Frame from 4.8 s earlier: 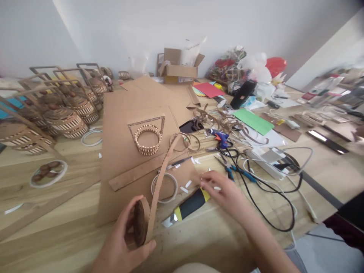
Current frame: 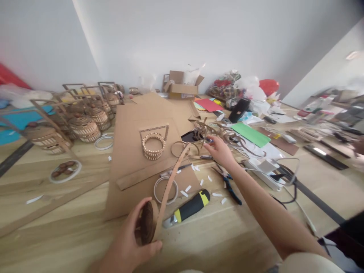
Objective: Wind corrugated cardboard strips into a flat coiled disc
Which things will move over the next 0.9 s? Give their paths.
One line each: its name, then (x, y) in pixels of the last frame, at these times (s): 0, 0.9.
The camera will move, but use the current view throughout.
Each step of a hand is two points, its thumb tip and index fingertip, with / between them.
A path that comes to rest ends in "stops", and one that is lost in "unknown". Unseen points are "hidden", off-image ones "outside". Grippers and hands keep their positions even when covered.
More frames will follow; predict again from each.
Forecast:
blue hot glue gun: (209, 141) (220, 145)
right hand: (203, 145)/(203, 140) (220, 161)/(218, 159)

